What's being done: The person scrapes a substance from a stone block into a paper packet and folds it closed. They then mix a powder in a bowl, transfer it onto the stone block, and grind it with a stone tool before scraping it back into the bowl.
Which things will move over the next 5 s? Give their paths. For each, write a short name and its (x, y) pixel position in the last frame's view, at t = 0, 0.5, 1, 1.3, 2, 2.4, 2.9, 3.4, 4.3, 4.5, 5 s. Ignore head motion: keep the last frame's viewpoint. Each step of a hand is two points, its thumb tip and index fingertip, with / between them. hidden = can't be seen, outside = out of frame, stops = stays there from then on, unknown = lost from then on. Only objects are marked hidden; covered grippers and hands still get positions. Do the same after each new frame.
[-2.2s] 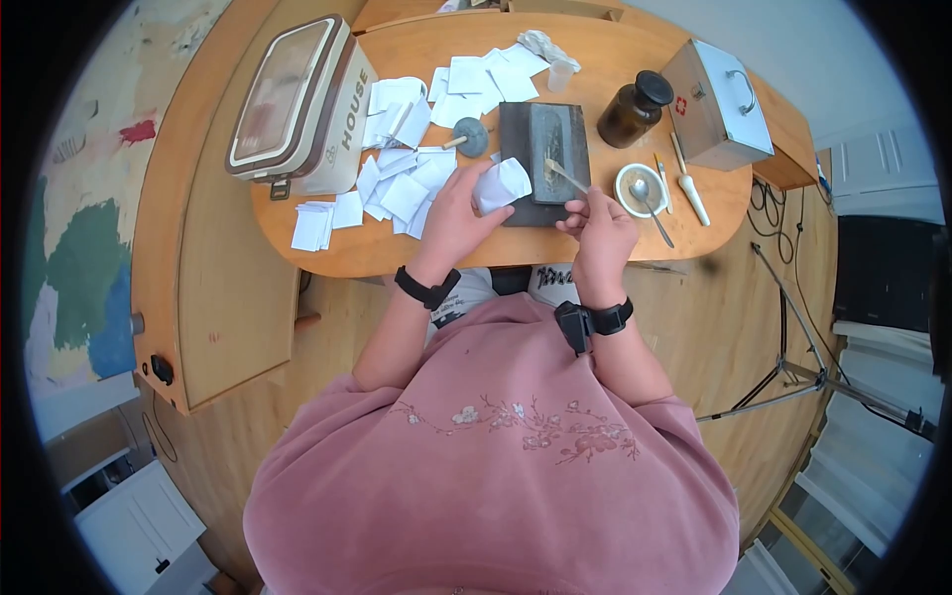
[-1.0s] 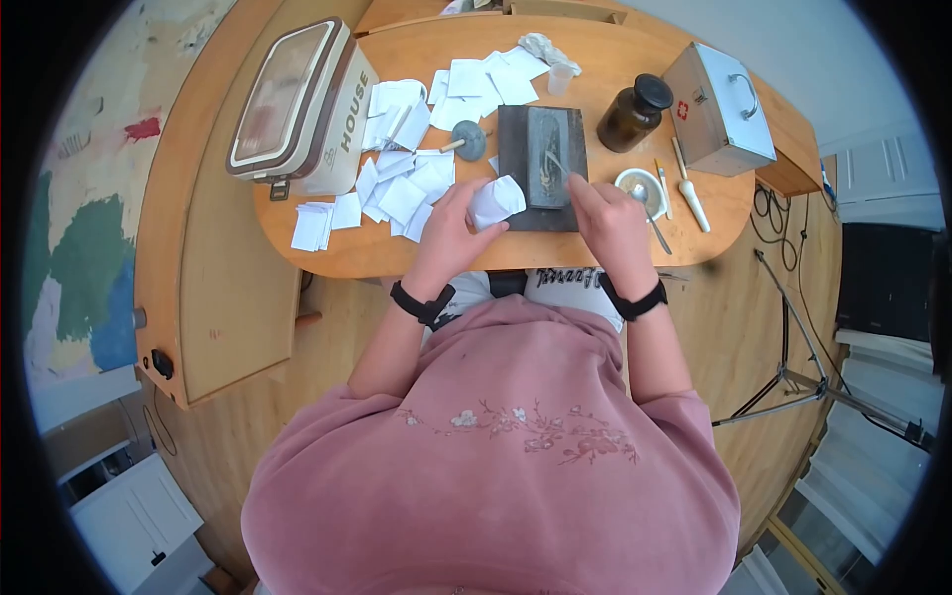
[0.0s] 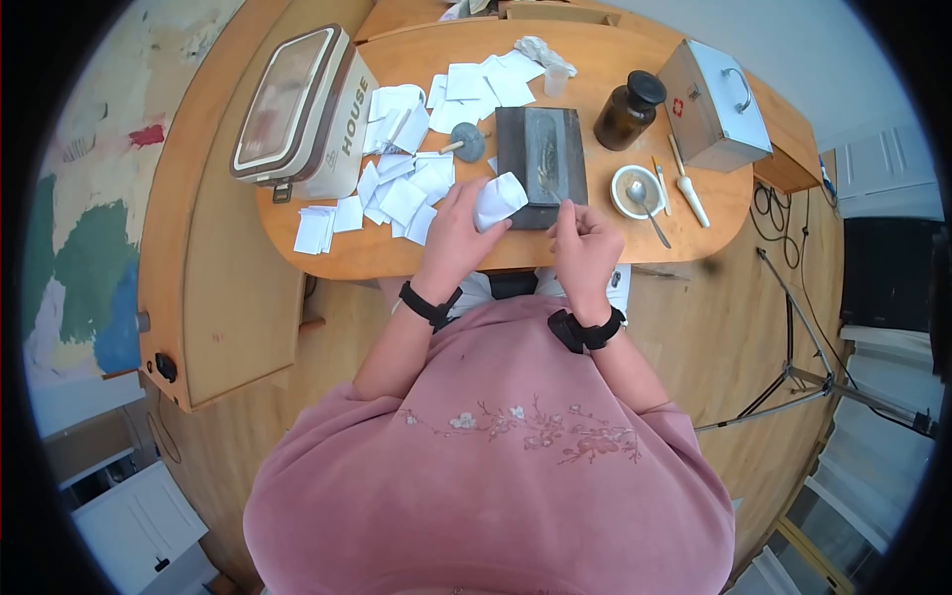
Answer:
white paper packet: (500, 199) (503, 191) (497, 194) (500, 193) (499, 190) (492, 195) (470, 196) (508, 205) (508, 248) (499, 252) (483, 250)
thin metal spatula: (562, 202) (566, 192) (565, 186) (558, 198) (541, 207) (570, 179) (593, 174) (567, 158) stops
left hand: (506, 223)/(488, 181) (507, 217)/(488, 175) (504, 219)/(486, 173) (505, 217)/(488, 176) (503, 216)/(487, 174) (500, 219)/(478, 181) (494, 220)/(462, 196) (531, 236)/(496, 196) (493, 228)/(498, 223) (486, 227)/(493, 224) (469, 230)/(469, 223)
right hand: (562, 204)/(555, 217) (591, 198)/(576, 213) (567, 196)/(571, 200) (557, 208)/(557, 218) (557, 214)/(548, 217) (575, 191)/(575, 194) (598, 189)/(599, 185) (558, 217)/(563, 200) (520, 229)/(513, 220) (512, 237)/(507, 232) (545, 251)/(540, 231)

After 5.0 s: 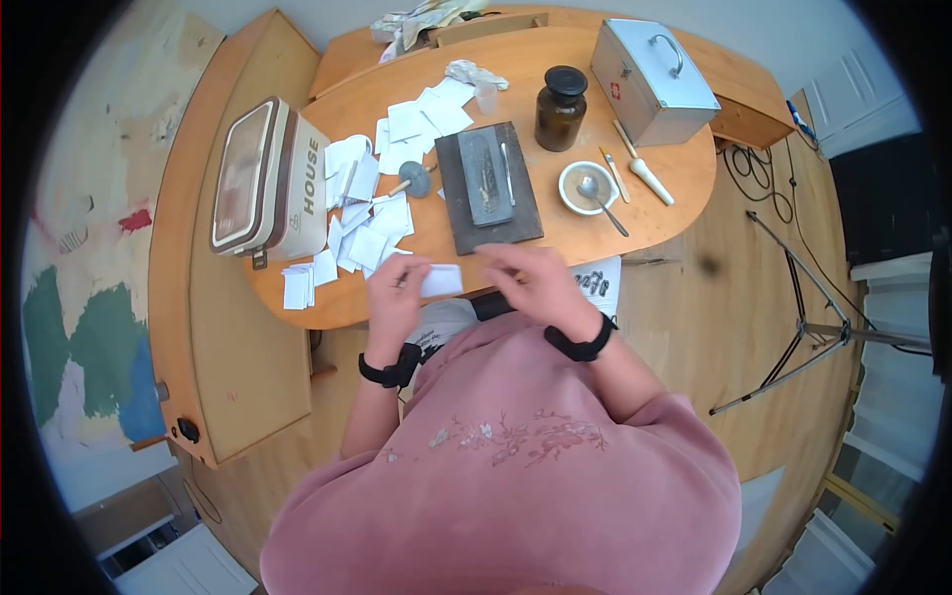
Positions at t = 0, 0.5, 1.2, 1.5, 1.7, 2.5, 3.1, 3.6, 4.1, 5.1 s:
white paper packet: (440, 280) (297, 286) stops
metal spoon: (602, 205) (605, 207) (605, 193) (602, 202) (606, 190) (616, 181) (614, 186) (619, 190) (621, 189) (616, 174)
left hand: (423, 264)/(423, 256) (353, 242)/(349, 240) (535, 240)/(528, 198) (592, 223)/(576, 158) (594, 219)/(575, 153) (589, 215)/(574, 140) (585, 216)/(577, 140) (586, 218)/(574, 146) (596, 212)/(574, 149) (603, 216)/(576, 151)
right hand: (492, 270)/(483, 251) (599, 230)/(622, 219) (610, 214)/(607, 201) (605, 225)/(604, 211) (605, 211)/(607, 197) (619, 193)/(611, 182) (622, 202)/(616, 200) (631, 203)/(625, 202) (634, 199)/(628, 195) (629, 205)/(629, 195)

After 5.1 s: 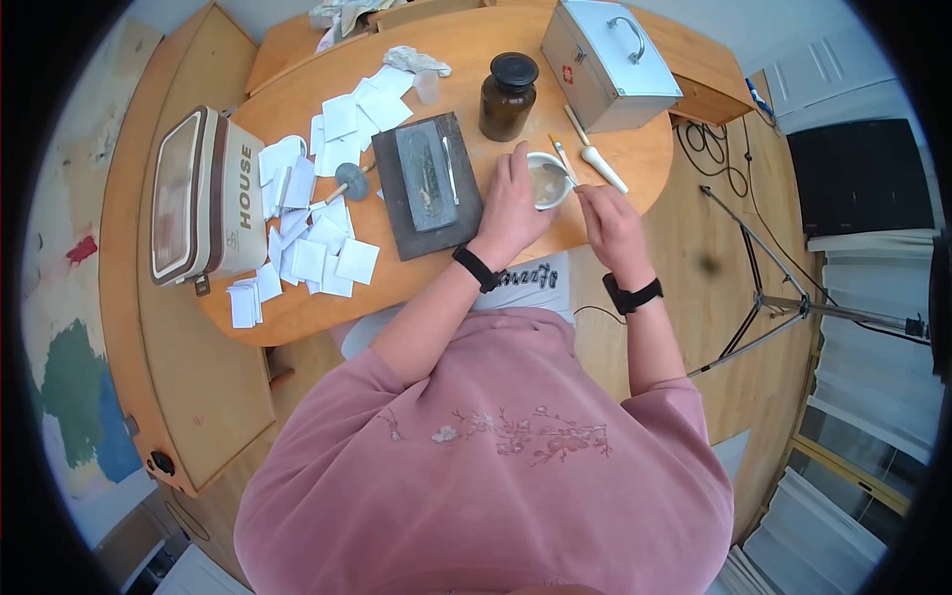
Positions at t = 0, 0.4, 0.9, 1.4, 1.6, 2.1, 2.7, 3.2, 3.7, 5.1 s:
metal spoon: (570, 178) (590, 198) (588, 206) (594, 209) (591, 207) (587, 196) (612, 170) (556, 172) stops
white ceramic pestle: (602, 168) (602, 168) (602, 168) (602, 168) (602, 168) (602, 168) (602, 168) (603, 167) (607, 166) (549, 163)
left hand: (554, 210)/(524, 143) (555, 206)/(525, 139) (558, 210)/(533, 138) (565, 211)/(541, 139) (559, 211)/(537, 141) (546, 217)/(526, 142) (479, 219)/(468, 175) (411, 222)/(398, 194) (552, 211)/(530, 132) (552, 210)/(520, 137)
right hand: (582, 201)/(582, 191) (571, 217)/(571, 207) (569, 217)/(559, 220) (583, 209)/(568, 211) (586, 209)/(571, 211) (580, 211)/(574, 206) (615, 191)/(604, 183) (614, 185)/(623, 176) (622, 166)/(628, 161) (540, 172)/(550, 167)

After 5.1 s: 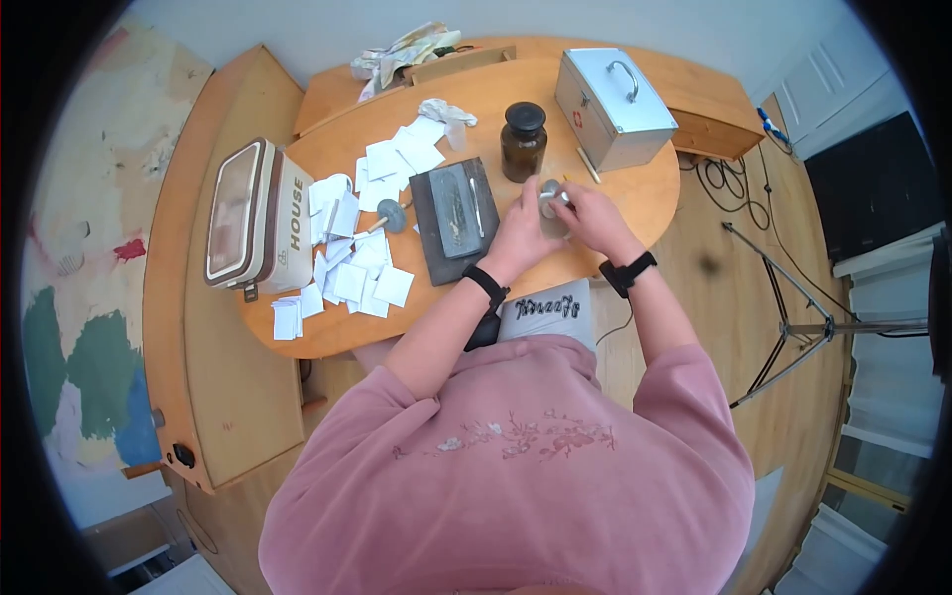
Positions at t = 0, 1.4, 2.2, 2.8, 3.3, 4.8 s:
left hand: (566, 240)/(535, 175) (565, 243)/(538, 185) (564, 238)/(539, 197) stops

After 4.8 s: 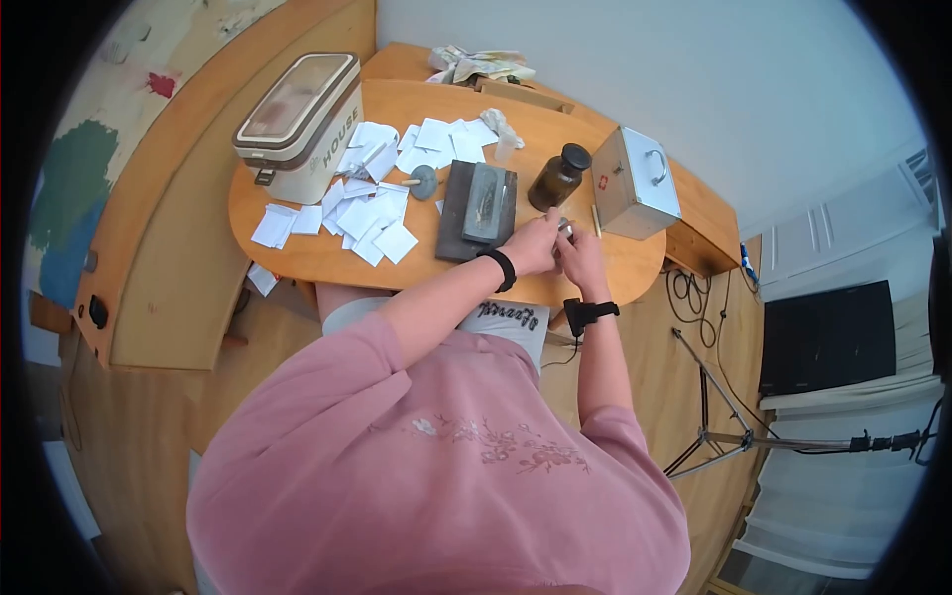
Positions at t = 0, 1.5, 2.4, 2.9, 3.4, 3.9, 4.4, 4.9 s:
white ceramic pestle: (565, 232) (568, 232) (566, 233) (568, 239) (565, 238) (580, 240) (598, 249) (605, 254)
right hand: (554, 234)/(560, 238) (558, 229)/(560, 232) (557, 233)/(563, 236) (559, 234)/(567, 236) (559, 234)/(563, 234) (584, 231)/(578, 237) (606, 245)/(599, 247) (605, 263)/(613, 265)

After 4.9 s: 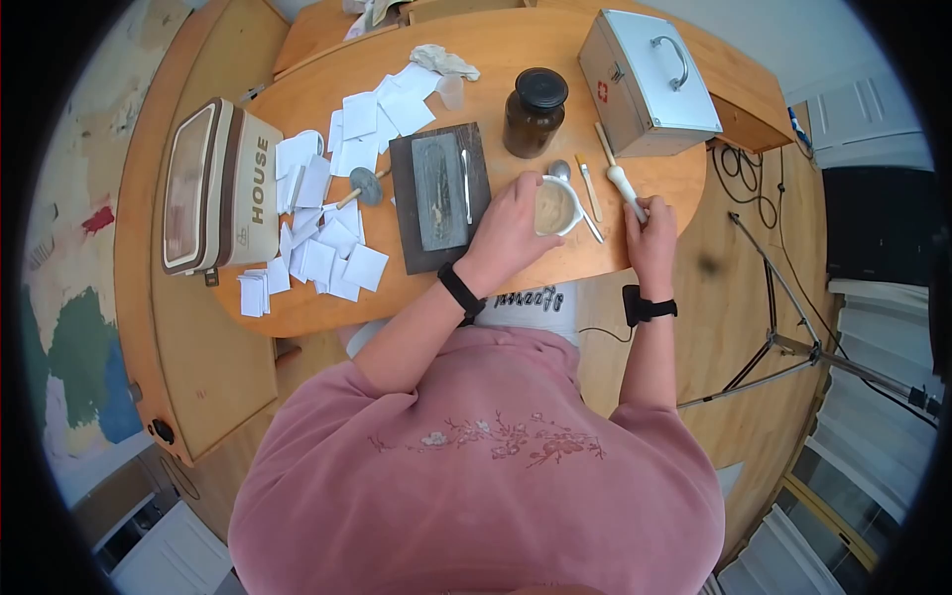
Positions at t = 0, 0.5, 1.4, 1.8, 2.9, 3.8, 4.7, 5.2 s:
metal spoon: (579, 204) (579, 202) (579, 197) (589, 193) (415, 203) (439, 175) (414, 216) (433, 195)
white mortar bowl: (550, 207) (550, 207) (519, 210) (419, 197) (399, 194) (399, 187) (381, 186) (386, 189)
left hand: (558, 238)/(539, 185) (558, 239)/(545, 169) (530, 242)/(505, 166) (444, 230)/(394, 155) (426, 221)/(366, 154) (426, 215)/(371, 156) (421, 219)/(359, 151) (414, 206)/(367, 155)
right hand: (628, 205)/(640, 206) (591, 232)/(600, 227) (598, 230)/(599, 234) (617, 211)/(615, 201) (464, 227)/(415, 219) (445, 199)/(431, 185) (408, 233)/(404, 234) (446, 200)/(432, 204)

